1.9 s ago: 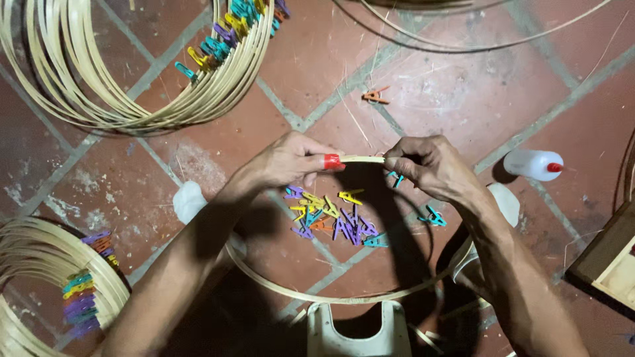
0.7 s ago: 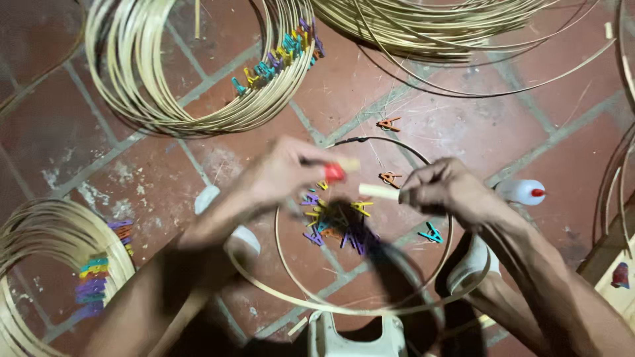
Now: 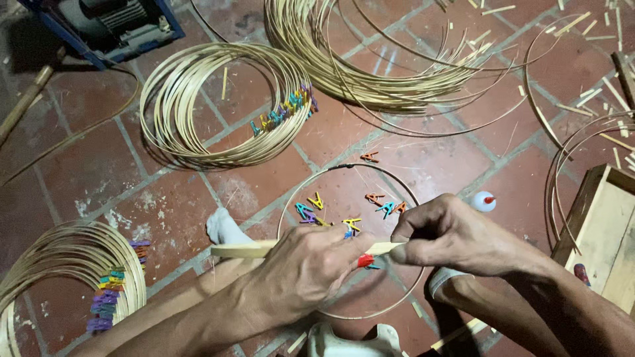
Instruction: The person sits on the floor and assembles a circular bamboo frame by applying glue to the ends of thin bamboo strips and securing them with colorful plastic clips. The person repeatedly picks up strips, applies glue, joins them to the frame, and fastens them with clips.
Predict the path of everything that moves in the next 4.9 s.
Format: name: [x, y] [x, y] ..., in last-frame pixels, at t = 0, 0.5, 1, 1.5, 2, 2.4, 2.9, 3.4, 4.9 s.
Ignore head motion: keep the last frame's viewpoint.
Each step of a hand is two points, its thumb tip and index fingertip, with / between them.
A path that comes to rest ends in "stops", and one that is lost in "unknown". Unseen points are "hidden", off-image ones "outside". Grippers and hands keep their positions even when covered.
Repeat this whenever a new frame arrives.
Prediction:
white glue bottle with red cap: [482, 201] [482, 201] [482, 201] [465, 207] [406, 203] [380, 251] [386, 250] [397, 228] [457, 209]
curved bamboo strip: [317, 249] [390, 192] [303, 167] [281, 195] [278, 211] [295, 223] [309, 218] [309, 218] [302, 217]
left hand: [359, 266]/[375, 244] [363, 253]/[373, 245] [315, 216]/[319, 209] [291, 258]/[286, 234] [307, 295]/[296, 274] [319, 289]/[311, 260] [333, 288]/[324, 256] [334, 284]/[326, 255] [321, 281]/[313, 266]
right hand: [401, 253]/[400, 258] [390, 238]/[391, 229] [499, 194]/[523, 181] [452, 205]/[468, 197] [400, 228]/[409, 182] [388, 284]/[372, 224] [399, 285]/[373, 227] [402, 259]/[390, 202] [401, 206]/[404, 198]

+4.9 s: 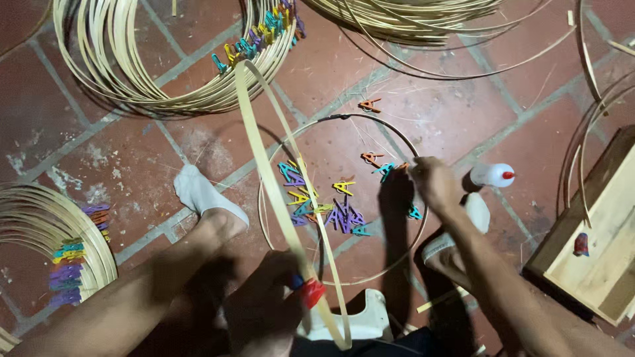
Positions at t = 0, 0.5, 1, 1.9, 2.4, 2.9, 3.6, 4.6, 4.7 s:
curved bamboo strip: [293, 203] [286, 215] [302, 214] [293, 208] [321, 229] [307, 243] [298, 250] outside outside
orange plastic clip: [371, 159] [348, 185] [334, 290] [320, 289] [334, 307] [342, 322] [329, 331] hidden hidden
teal plastic clip: [384, 172] [384, 172] [384, 172] [384, 172] [419, 153] [465, 128] [276, 309] [148, 44] [180, 63]
left hand: [319, 286]/[307, 266] [305, 297]/[308, 264] [313, 308]/[322, 271] [291, 311]/[291, 283] [302, 317]/[308, 278] [318, 331]/[317, 261] [304, 329]/[290, 258] [138, 60]/[144, 63] [174, 72]/[174, 73]
right hand: [409, 168]/[414, 157] [362, 195]/[352, 182] [362, 296]/[341, 275] [411, 173]/[418, 168] [371, 187]/[375, 184] [439, 163]/[438, 153] [311, 274]/[294, 250] [445, 171]/[448, 176] [449, 166]/[450, 173]

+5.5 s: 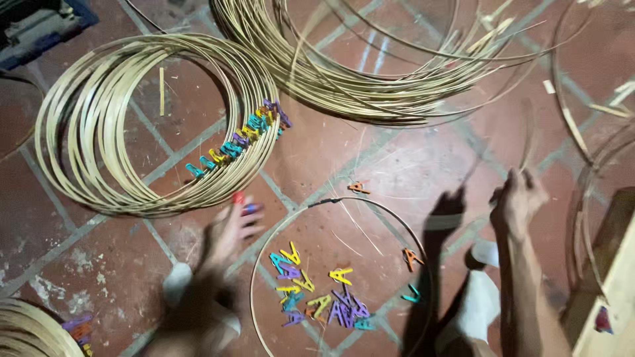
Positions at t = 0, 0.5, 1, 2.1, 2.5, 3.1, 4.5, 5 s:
thin ring with black binding: [339, 283] [339, 283] [339, 283] [352, 303] [363, 312] [358, 325] [353, 316] [353, 316]
curved bamboo strip: [521, 149] [351, 315] [333, 312] [351, 304] [364, 312] [363, 321] outside outside
left hand: [237, 200]/[250, 201] [229, 239]/[229, 233] [222, 263]/[218, 246] [270, 257]/[276, 249] [298, 245]/[307, 242] [353, 246]/[358, 248] outside outside
right hand: [513, 170]/[507, 173] [473, 266]/[471, 244] [423, 254]/[423, 248] [421, 253]/[419, 242] [410, 249]/[404, 241] [407, 259]/[401, 254] outside outside

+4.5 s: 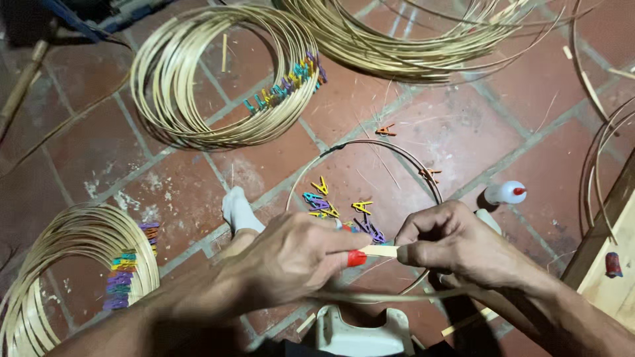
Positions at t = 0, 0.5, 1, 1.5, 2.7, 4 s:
white glue bottle with red cap: [505, 193] [505, 193] [505, 193] [505, 193] [453, 184] [391, 254]
curved bamboo strip: [367, 273] [322, 277] [373, 222] [313, 196] [296, 206] [303, 218]
left hand: [341, 256]/[365, 241] [355, 310]/[373, 282] [371, 292]/[367, 273] [342, 247]/[343, 233] [325, 294]/[316, 260] [329, 305]/[326, 257]
right hand: [406, 254]/[404, 260] [395, 299]/[405, 292] [407, 246]/[393, 216] [348, 273]/[357, 262] [446, 205]/[464, 170] [401, 283]/[368, 223]

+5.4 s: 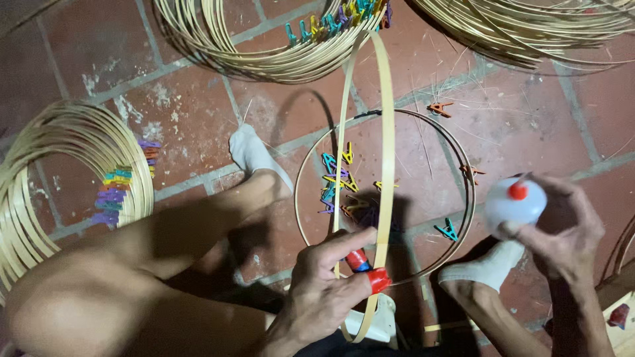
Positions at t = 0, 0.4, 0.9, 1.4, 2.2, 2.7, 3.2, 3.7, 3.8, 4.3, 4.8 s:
white glue bottle with red cap: [514, 206] [465, 243] [472, 253] [465, 260] [551, 217] [542, 205] stops
curved bamboo strip: [369, 186] [360, 193] [358, 193] [358, 192] [367, 173] [360, 191] [352, 200] [359, 188] [362, 192] [374, 178] [370, 211]
teal plastic clip: [446, 230] [446, 230] [446, 230] [446, 230] [446, 230] [427, 214] [378, 268] [378, 265] [380, 268] [390, 257] [400, 296]
orange plastic clip: [470, 173] [470, 173] [470, 173] [470, 173] [470, 173] [470, 173] [470, 173] [470, 173] [470, 173] [436, 197] [364, 248]
left hand: [374, 276]/[372, 230] [379, 283]/[385, 232] [380, 279]/[389, 228] [382, 280]/[390, 230] [351, 270]/[350, 236] [364, 271]/[367, 234] [358, 283]/[364, 245] [348, 282]/[355, 250] [342, 287]/[346, 252] [351, 279]/[351, 260] [369, 298]/[376, 283]
right hand: [506, 220]/[539, 181] [458, 277]/[462, 205] [472, 285]/[463, 214] [452, 294]/[451, 224] [541, 222]/[566, 218] [423, 228]/[427, 220] [413, 276]/[390, 251] [424, 267]/[407, 239] [464, 189]/[454, 181] [494, 162]/[502, 168] [362, 268]/[344, 247]

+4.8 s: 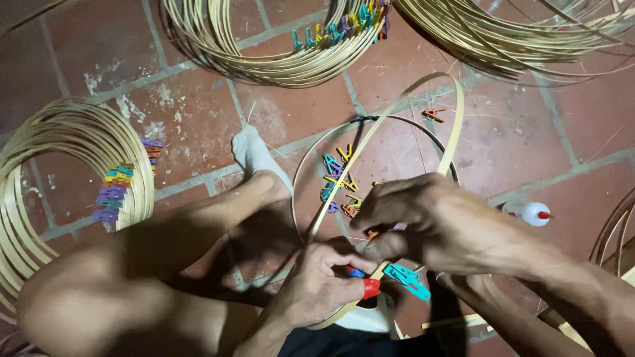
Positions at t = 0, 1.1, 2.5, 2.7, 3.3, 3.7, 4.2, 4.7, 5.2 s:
thin ring with black binding: [375, 198] [375, 198] [375, 198] [375, 198] [375, 198] [389, 201] [380, 206] [377, 209] [386, 217]
curved bamboo strip: [382, 198] outside outside hidden hidden hidden hidden hidden hidden
curved bamboo strip: hidden hidden [468, 112] [437, 172] [369, 198] [386, 187] [383, 199] [386, 198] [408, 201]
teal plastic clip: [407, 281] [277, 19] [301, 38] stops
orange plastic clip: [374, 234] [267, 0] hidden [319, 14] stops
left hand: [373, 287]/[380, 273] [252, 22]/[263, 21] [342, 62]/[350, 84] [355, 56]/[358, 58] [305, 105]/[307, 97] [315, 98]/[314, 90] [332, 121]/[335, 116] [385, 112]/[392, 115] [414, 130]/[414, 135]
right hand: [374, 250]/[357, 231] [475, 188]/[486, 190] [569, 143]/[577, 135] [557, 199]/[564, 191] [466, 202]/[468, 200] [483, 200]/[478, 206] [461, 187]/[455, 177] [465, 190]/[466, 172] [457, 160]/[449, 156]

